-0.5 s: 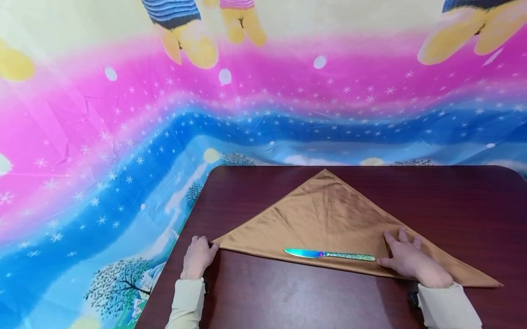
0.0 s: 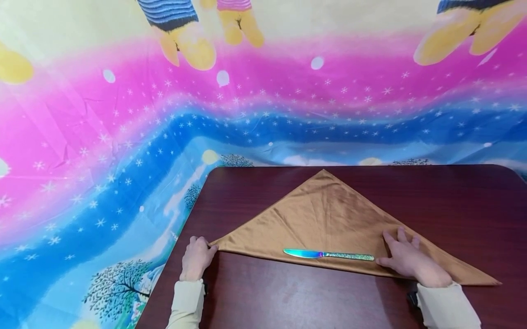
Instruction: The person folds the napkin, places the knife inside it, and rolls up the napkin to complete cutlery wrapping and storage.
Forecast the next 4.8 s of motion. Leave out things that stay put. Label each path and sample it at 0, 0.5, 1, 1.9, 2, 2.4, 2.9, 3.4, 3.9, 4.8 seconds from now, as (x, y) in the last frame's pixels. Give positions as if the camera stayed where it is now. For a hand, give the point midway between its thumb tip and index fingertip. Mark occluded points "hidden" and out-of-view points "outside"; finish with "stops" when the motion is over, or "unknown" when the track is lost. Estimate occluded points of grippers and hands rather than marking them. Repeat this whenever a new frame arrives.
left hand: (214, 251) (215, 249) (217, 247) (226, 239) (226, 239) (227, 238) (227, 232) (230, 223) (235, 217) (253, 209)

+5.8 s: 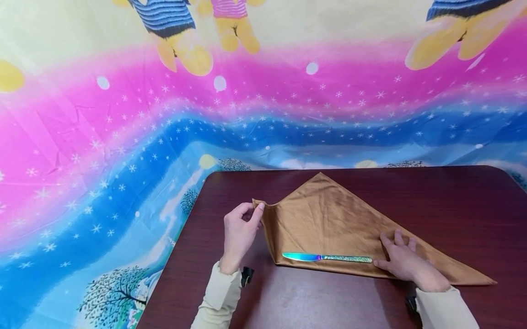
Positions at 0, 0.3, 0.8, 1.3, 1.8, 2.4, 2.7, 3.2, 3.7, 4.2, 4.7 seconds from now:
left hand: (266, 208) (272, 209) (283, 211) (297, 216) (315, 222) (330, 230) (336, 235) (345, 243) (353, 250) (354, 249) (356, 254)

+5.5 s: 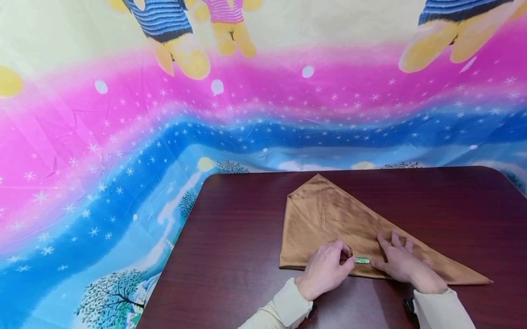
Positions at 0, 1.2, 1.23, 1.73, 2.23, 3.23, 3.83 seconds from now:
left hand: (355, 258) (357, 265) (356, 265) (345, 269) (332, 269) (334, 269) (324, 265)

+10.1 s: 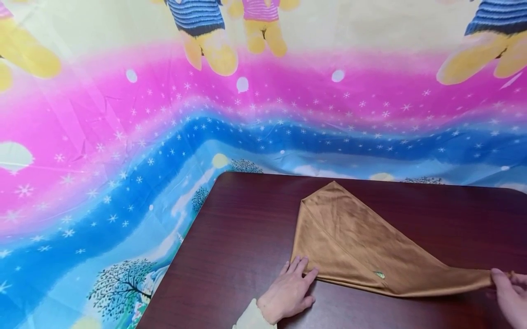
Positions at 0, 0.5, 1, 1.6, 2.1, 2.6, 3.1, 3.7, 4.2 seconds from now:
right hand: (505, 274) (486, 265) (471, 250) (456, 238) (443, 233) (427, 230) (411, 228) (388, 227) (374, 230)

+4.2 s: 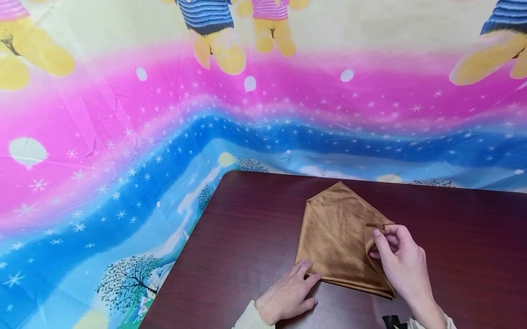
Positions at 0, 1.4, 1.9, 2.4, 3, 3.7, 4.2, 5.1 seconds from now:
left hand: (322, 290) (309, 273) (311, 272) (312, 267) (310, 257) (309, 264) (305, 269) (301, 269)
right hand: (381, 232) (340, 246) (329, 252) (323, 256) (319, 266) (312, 278) (336, 276) (365, 286)

